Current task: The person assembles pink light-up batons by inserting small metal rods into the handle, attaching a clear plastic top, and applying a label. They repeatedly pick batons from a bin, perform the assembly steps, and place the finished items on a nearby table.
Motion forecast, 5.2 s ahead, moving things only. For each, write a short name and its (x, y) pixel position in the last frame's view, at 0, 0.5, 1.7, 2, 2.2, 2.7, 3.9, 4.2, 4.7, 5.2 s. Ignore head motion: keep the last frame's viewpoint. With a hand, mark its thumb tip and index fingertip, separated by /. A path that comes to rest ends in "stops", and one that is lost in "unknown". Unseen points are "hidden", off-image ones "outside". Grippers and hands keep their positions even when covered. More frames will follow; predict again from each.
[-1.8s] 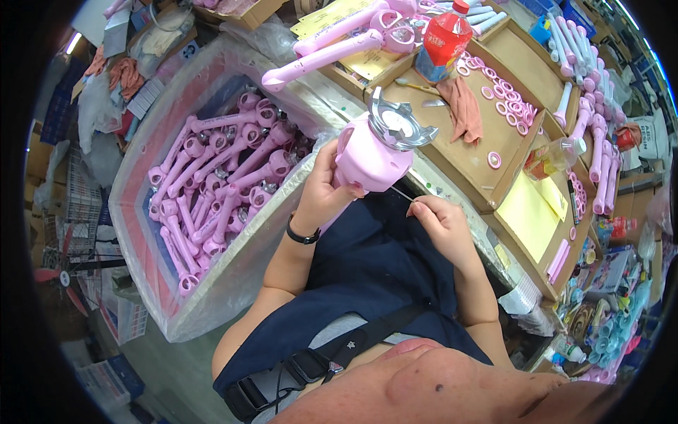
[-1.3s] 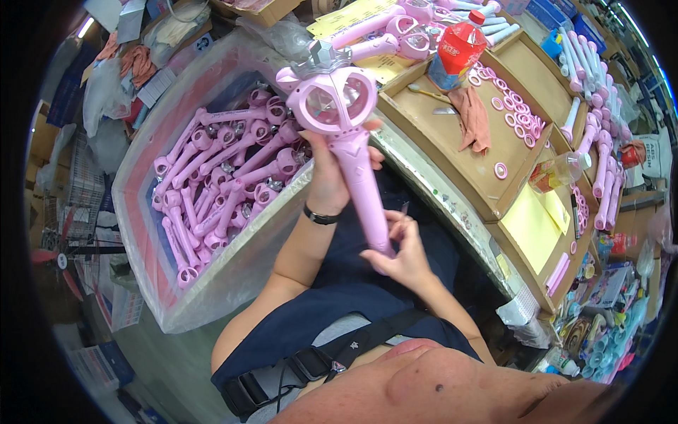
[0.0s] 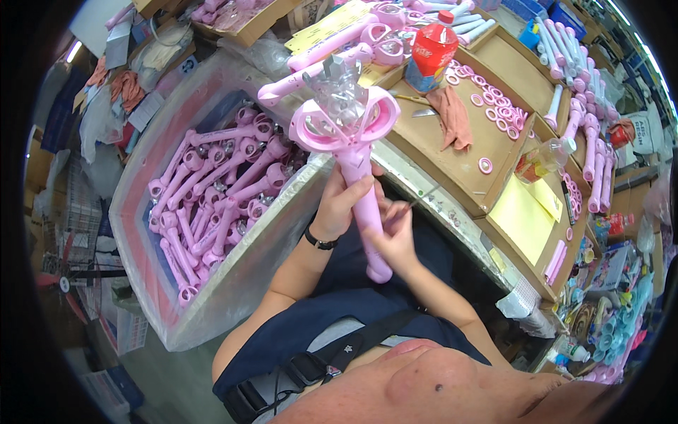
pink baton with silver crown: (357, 172) (370, 171) (370, 178) (356, 178) (354, 178) (351, 175) (344, 166) (378, 170) (361, 177) (369, 164)
small red-handled screwdriver: (413, 204) (399, 254) (399, 257) (398, 254) (388, 224) (405, 188) (436, 201) (399, 240) (404, 238) (387, 233)
left hand: (357, 175)/(373, 164) (378, 181)/(374, 152) (379, 192)/(381, 161) (308, 150)/(361, 133) (304, 148)/(358, 134) (317, 154)/(348, 134) (315, 141)/(344, 118) (390, 177)/(387, 156) (313, 144)/(368, 129) (348, 138)/(324, 116)
right hand: (366, 228)/(391, 214) (360, 256)/(385, 247) (363, 261)/(385, 253) (365, 261)/(383, 249) (397, 228)/(394, 230) (408, 199)/(419, 195) (398, 232)/(415, 221) (360, 248)/(386, 238) (362, 261)/(386, 242) (393, 240)/(406, 231)

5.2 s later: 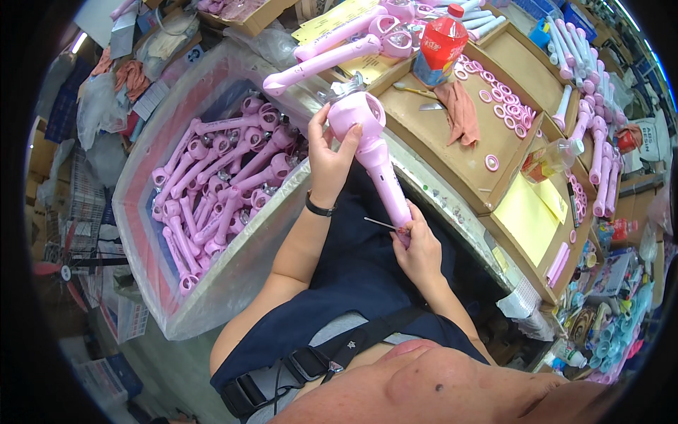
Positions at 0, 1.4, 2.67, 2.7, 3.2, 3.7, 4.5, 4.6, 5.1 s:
pink baton with silver crown: (374, 157) (341, 155) (352, 182) (350, 180) (322, 181) (322, 181) (369, 182) (364, 182) (361, 184)
small red-handled screwdriver: (390, 227) (412, 217) (468, 168) stops
left hand: (354, 129)/(330, 106) (299, 120)/(334, 114) (319, 186)/(372, 162) (312, 189)/(369, 165) (301, 199)/(336, 172) (301, 194)/(332, 172) (349, 191)/(393, 178) (340, 186)/(387, 179) (335, 183)/(385, 169)
right hand: (396, 234)/(409, 226) (411, 235)/(397, 236) (520, 193)/(522, 189) (536, 191)/(537, 187) (557, 201)/(563, 204) (571, 207)/(565, 210) (403, 204)/(417, 186) (408, 204)/(421, 184) (409, 176)/(408, 164)

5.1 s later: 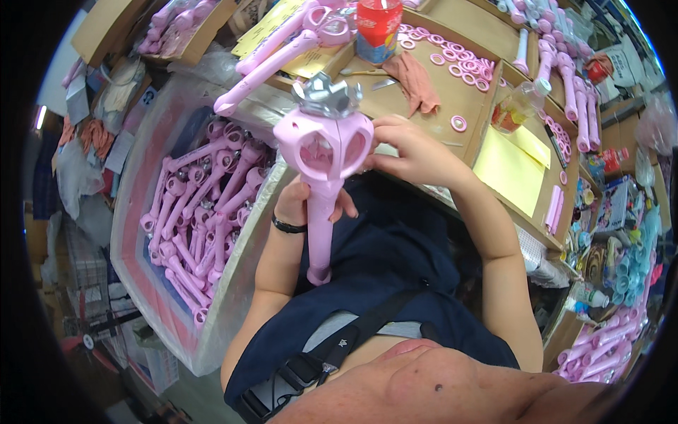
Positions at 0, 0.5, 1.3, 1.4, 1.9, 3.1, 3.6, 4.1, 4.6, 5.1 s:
pink baton with silver crown: (323, 180) (293, 161) (321, 181) (320, 180) (320, 181) (265, 134) (328, 86) (484, 49) (587, 77) (587, 75)
small clear printed label: hidden (443, 160) (389, 182) (388, 182) (388, 182) (365, 183) hidden hidden hidden hidden
left hand: (296, 187)/(345, 159) (276, 179)/(269, 138) (324, 214)/(292, 178) (324, 214)/(293, 177) (324, 214)/(294, 178) (279, 155)/(288, 103) (348, 109)/(375, 104) (368, 153)/(392, 157) (398, 191)/(403, 193) (505, 140)/(505, 95)
right hand: (369, 159)/(366, 148) (454, 160)/(467, 154) (410, 166)/(410, 161) (408, 166)/(409, 161) (406, 166)/(409, 163) (392, 195)/(396, 162) (357, 201)/(371, 177) (459, 192)/(463, 171) (573, 92)/(572, 102) (582, 91)/(585, 102)

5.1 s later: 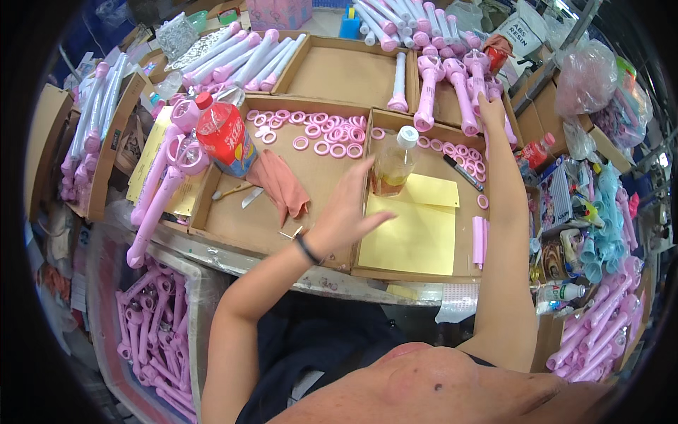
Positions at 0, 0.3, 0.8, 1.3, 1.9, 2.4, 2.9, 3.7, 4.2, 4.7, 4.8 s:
pink baton with silver crown: (477, 76) (462, 81) stops
clear bottle with white cap: (394, 164) (406, 149) (304, 139) (302, 145) (302, 145) (302, 145) (302, 145) (302, 145) hidden hidden hidden
yellow label sheet: (413, 228) (413, 228) (409, 222) (419, 265) (416, 262) (413, 238) (412, 238) (415, 234) (422, 232) stops
left hand: (385, 213)/(368, 165) (415, 173)/(389, 121) (323, 145)/(286, 108) (407, 266)/(417, 228) (402, 253)/(409, 217) (404, 215)/(408, 199) (408, 206)/(403, 202) (409, 222)/(402, 198) (423, 228)/(405, 202) (401, 261)/(380, 237) (417, 244)/(395, 220)
right hand: (479, 92)/(487, 102) (442, 164)/(448, 148) (439, 198)/(433, 186) (435, 299)/(428, 285) (426, 250)/(430, 215) (434, 211)/(428, 202) (435, 208)/(432, 201) (431, 204)/(432, 193) (440, 217)/(443, 191) (449, 227)/(451, 211) (437, 231)/(437, 217)

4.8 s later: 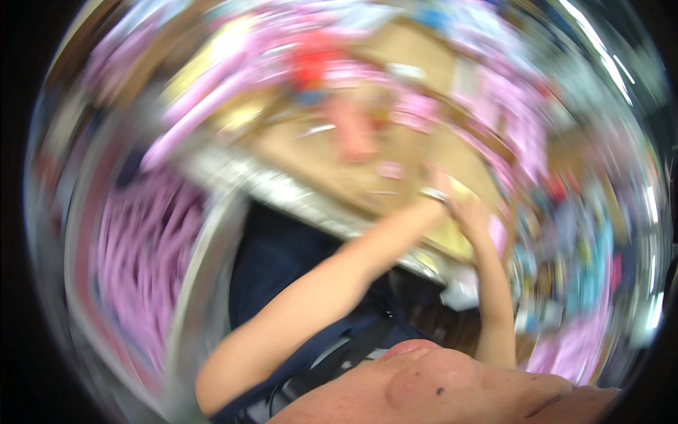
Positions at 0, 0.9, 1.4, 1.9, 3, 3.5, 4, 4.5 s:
pink baton with silver crown: hidden hidden hidden hidden (167, 277) (136, 319) (149, 185) (323, 195)
clear bottle with white cap: hidden (364, 89) (505, 157) (501, 193) (502, 192) (493, 198) stops
salmon-colored cloth: (352, 127) (352, 127) (352, 127) (352, 127) (352, 127) (316, 112) (371, 130) (401, 135)
left hand: (437, 218)/(420, 190) (433, 181)/(430, 151) (444, 202)/(438, 159) (457, 195)/(448, 174) (155, 265)/(172, 263) (136, 335)/(134, 324) (217, 296)/(206, 262) (308, 295)/(309, 268)
right hand: (452, 213)/(455, 202) (318, 83)/(364, 57) (498, 155)/(520, 144) (490, 187)/(505, 182) (458, 191)/(460, 184) (336, 133)/(329, 128) (389, 101)/(383, 100) (442, 53)/(426, 42)

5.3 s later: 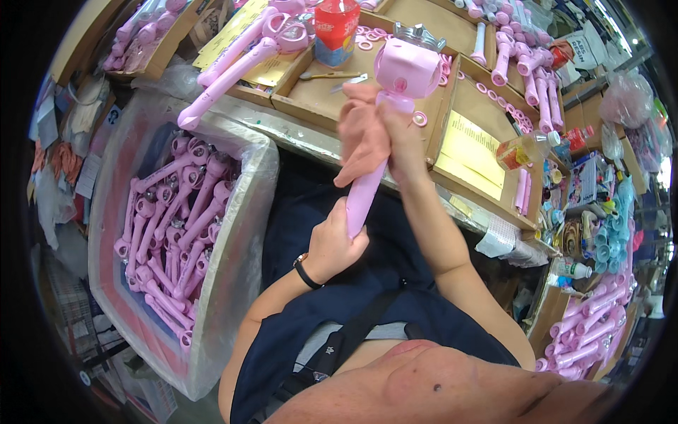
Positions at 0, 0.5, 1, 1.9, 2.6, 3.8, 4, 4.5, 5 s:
pink baton with silver crown: (387, 127) (390, 137) (284, 117) (248, 177) (324, 182) (226, 215) (226, 216) (233, 212) (232, 192)
salmon-colored cloth: (362, 136) (366, 120) (329, 205) (378, 204) (359, 198) (274, 203) hidden hidden hidden
left hand: (360, 226)/(347, 203) (351, 223)/(338, 195) (268, 190)/(263, 149) (232, 167)/(259, 154) (342, 189)/(317, 175) (253, 228)/(228, 232) (255, 227)/(231, 234) (261, 225)/(238, 229) (244, 213)/(243, 216)
right hand: (377, 114)/(363, 108) (394, 107)/(379, 98) (334, 207)/(338, 180) (414, 167)/(397, 170) (374, 111)/(362, 102) (195, 174)/(192, 145) (222, 160)/(218, 145) (242, 177)/(232, 144) (249, 226)/(233, 215)

